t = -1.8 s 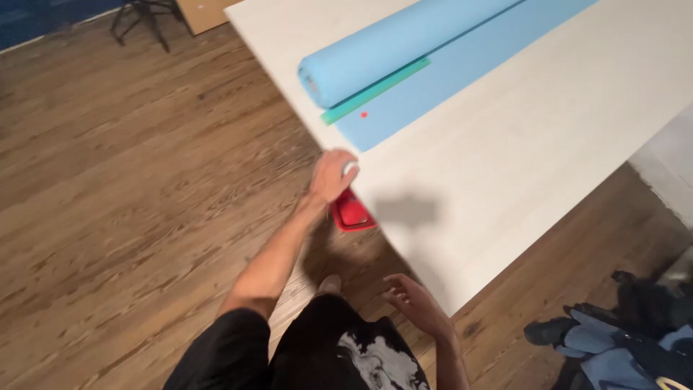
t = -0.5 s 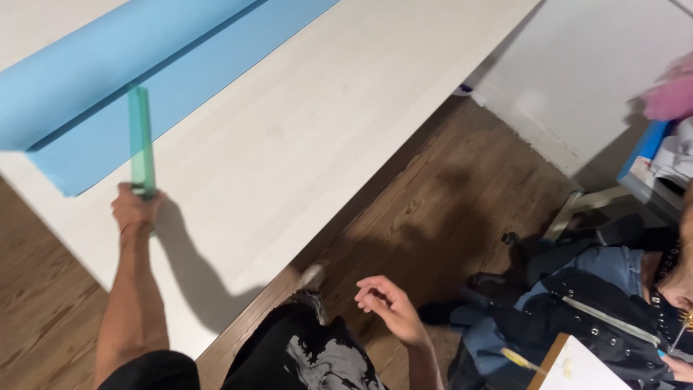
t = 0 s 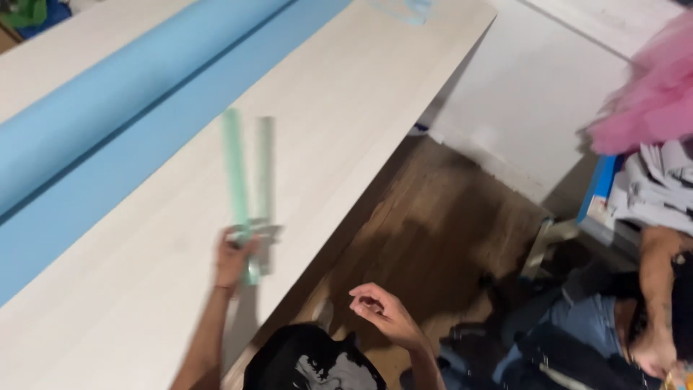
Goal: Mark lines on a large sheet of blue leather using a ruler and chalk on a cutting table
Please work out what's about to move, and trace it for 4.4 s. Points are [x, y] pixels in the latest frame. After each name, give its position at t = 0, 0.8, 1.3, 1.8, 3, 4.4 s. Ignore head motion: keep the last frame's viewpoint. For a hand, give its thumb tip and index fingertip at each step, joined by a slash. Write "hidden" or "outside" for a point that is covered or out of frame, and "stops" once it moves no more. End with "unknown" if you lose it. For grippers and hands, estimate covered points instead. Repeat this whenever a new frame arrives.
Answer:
green plastic ruler: [240, 195] [533, 68] [471, 6] outside outside outside
roll of blue leather: [135, 114] [135, 114] [135, 114] [135, 114] [135, 114] [221, 49]
small red chalk piece: hidden [523, 113] [490, 43] [465, 17] outside outside
left hand: [256, 239]/[243, 230] [524, 116]/[512, 115] [469, 43]/[470, 47] [440, 2]/[429, 3] [407, 49]/[409, 53] [203, 102]/[221, 125]
right hand: [358, 304]/[350, 297] [522, 120]/[518, 117] [491, 44]/[490, 47] [465, 17]/[461, 17] [432, 39]/[426, 40] [311, 18]/[323, 29]

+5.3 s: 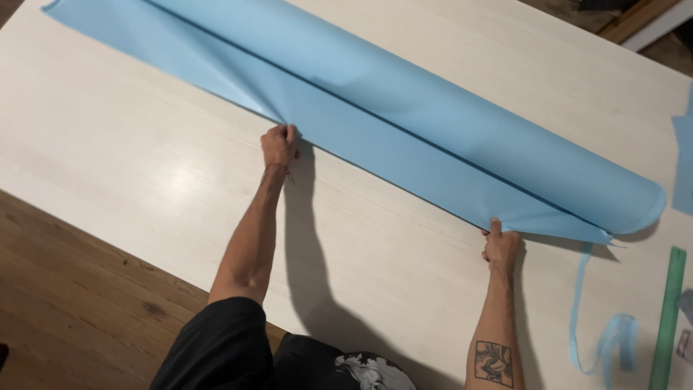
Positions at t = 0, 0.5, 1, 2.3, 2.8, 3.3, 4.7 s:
roll of blue leather: [363, 108] [342, 133] [337, 170] [376, 156] [401, 151] [394, 143] [381, 152]
left hand: [294, 124]/[294, 135] [285, 159]/[286, 177] [270, 200]/[272, 218] [417, 116]/[411, 85] [453, 134]/[450, 105] [478, 107]/[468, 83] [514, 222]/[527, 184]
right hand: [496, 220]/[483, 232] [493, 254]/[478, 266] [487, 296]/[472, 309] [443, 312]/[449, 330] [441, 318]/[449, 334] [439, 322]/[443, 336] [438, 339]/[446, 355]

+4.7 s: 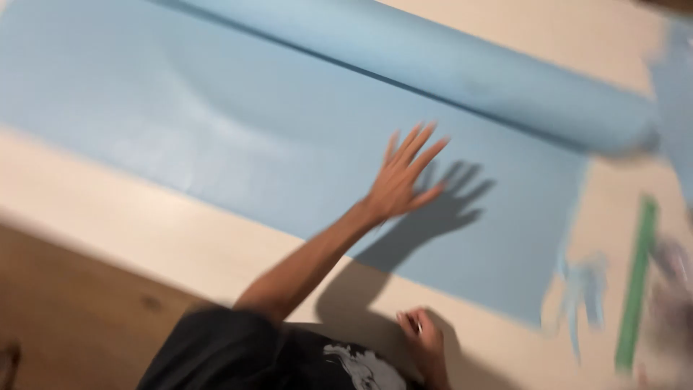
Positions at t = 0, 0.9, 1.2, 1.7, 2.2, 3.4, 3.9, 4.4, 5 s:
green plastic ruler: [637, 284] [637, 284] [637, 248] [653, 255] [527, 274] [528, 292] [532, 292] [534, 302] [544, 326]
thin blue leather strip: [577, 292] [577, 292] [577, 292] [577, 292] [577, 292] [607, 254] [642, 258] [615, 258] [615, 258]
left hand: [443, 184]/[445, 141] [425, 302]/[426, 277] [509, 325]/[515, 305] [528, 339]/[526, 315] [498, 287]/[490, 248] [505, 305]/[501, 277] [508, 304]/[501, 274] [510, 309]/[511, 286] [507, 279]/[521, 258]
right hand: [400, 316]/[411, 330] [610, 302]/[626, 308] [602, 293]/[618, 295] [602, 305]/[602, 313] [528, 315]/[534, 300] outside outside [520, 348]/[527, 314] [509, 372]/[506, 359]

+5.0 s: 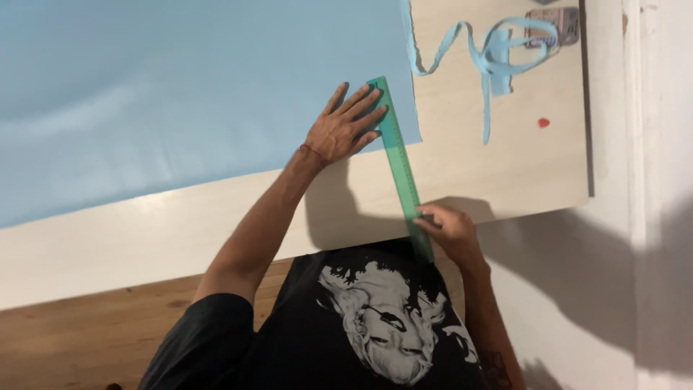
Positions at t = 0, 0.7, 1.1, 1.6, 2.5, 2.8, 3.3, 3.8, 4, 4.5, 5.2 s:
white chalk piece: hidden hidden hidden hidden [447, 150] [414, 93] [403, 82] [405, 81] [406, 82] [410, 83] [428, 83]
left hand: [379, 135]/[388, 106] [398, 156]/[396, 103] [399, 162]/[397, 106] [396, 163]/[393, 105] [396, 162]/[395, 108] stops
right hand: [410, 222]/[413, 211] [402, 207]/[415, 184] [400, 211]/[414, 187] [401, 213]/[414, 191] [448, 145]/[449, 137] [417, 95]/[418, 95] [408, 79]/[412, 79] [410, 80]/[413, 78] [410, 81]/[414, 79] [412, 82]/[417, 79] [430, 82]/[436, 77]

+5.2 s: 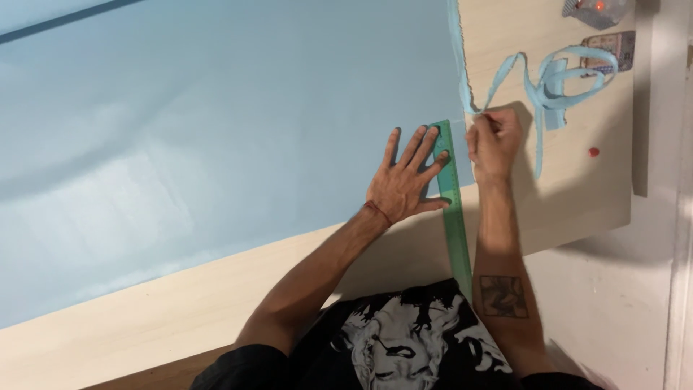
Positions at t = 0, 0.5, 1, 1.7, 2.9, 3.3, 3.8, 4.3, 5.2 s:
green plastic ruler: [454, 212] [456, 218] [454, 221] [452, 209] [431, 218] [372, 237] [373, 241] [370, 239] [364, 235]
white chalk piece: [476, 116] [465, 120] [453, 125] [455, 124] hidden [390, 301] [409, 266] [412, 249] [364, 147]
left hand: [449, 208]/[448, 154] [450, 210]/[448, 155] [451, 212]/[451, 157] [450, 205]/[449, 152] [426, 210]/[421, 157] [372, 231]/[365, 172] [372, 239]/[360, 177] [371, 235]/[361, 175] [365, 232]/[357, 176]
right hand: [478, 115]/[486, 110] [495, 182]/[501, 181] [459, 119]/[466, 117] [461, 121]/[467, 119] [455, 292]/[452, 294] [385, 304]/[390, 298] [410, 272]/[411, 266] [412, 254]/[412, 250] [367, 147]/[374, 143]

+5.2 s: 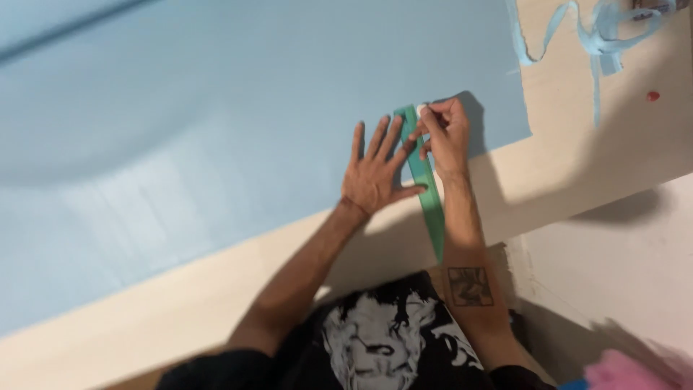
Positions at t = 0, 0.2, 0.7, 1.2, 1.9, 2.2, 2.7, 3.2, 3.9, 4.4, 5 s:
green plastic ruler: [428, 195] [428, 191] [429, 190] [429, 192] [427, 190] [428, 190] [426, 192] [428, 193] [428, 205] [406, 208] [334, 232]
white chalk piece: [421, 109] [420, 107] [421, 110] [420, 112] [423, 110] [422, 111] [424, 111] [428, 110] [426, 219] [424, 286] [355, 304]
left hand: [428, 193]/[418, 136] [428, 192]/[419, 135] [429, 190]/[417, 136] [430, 191]/[417, 137] [430, 189]/[418, 136] [430, 190]/[417, 137] [430, 192]/[419, 138] [431, 191]/[419, 139] [427, 195]/[415, 140] [404, 201]/[389, 150] [326, 224]/[314, 176]
right hand: [426, 108]/[430, 105] [424, 104]/[431, 102] [424, 109]/[429, 107] [424, 110]/[428, 110] [427, 108]/[432, 108] [425, 109]/[430, 108] [429, 109]/[434, 108] [432, 106]/[439, 106] [464, 266]/[461, 262] [422, 287]/[425, 283] [353, 304]/[356, 303]

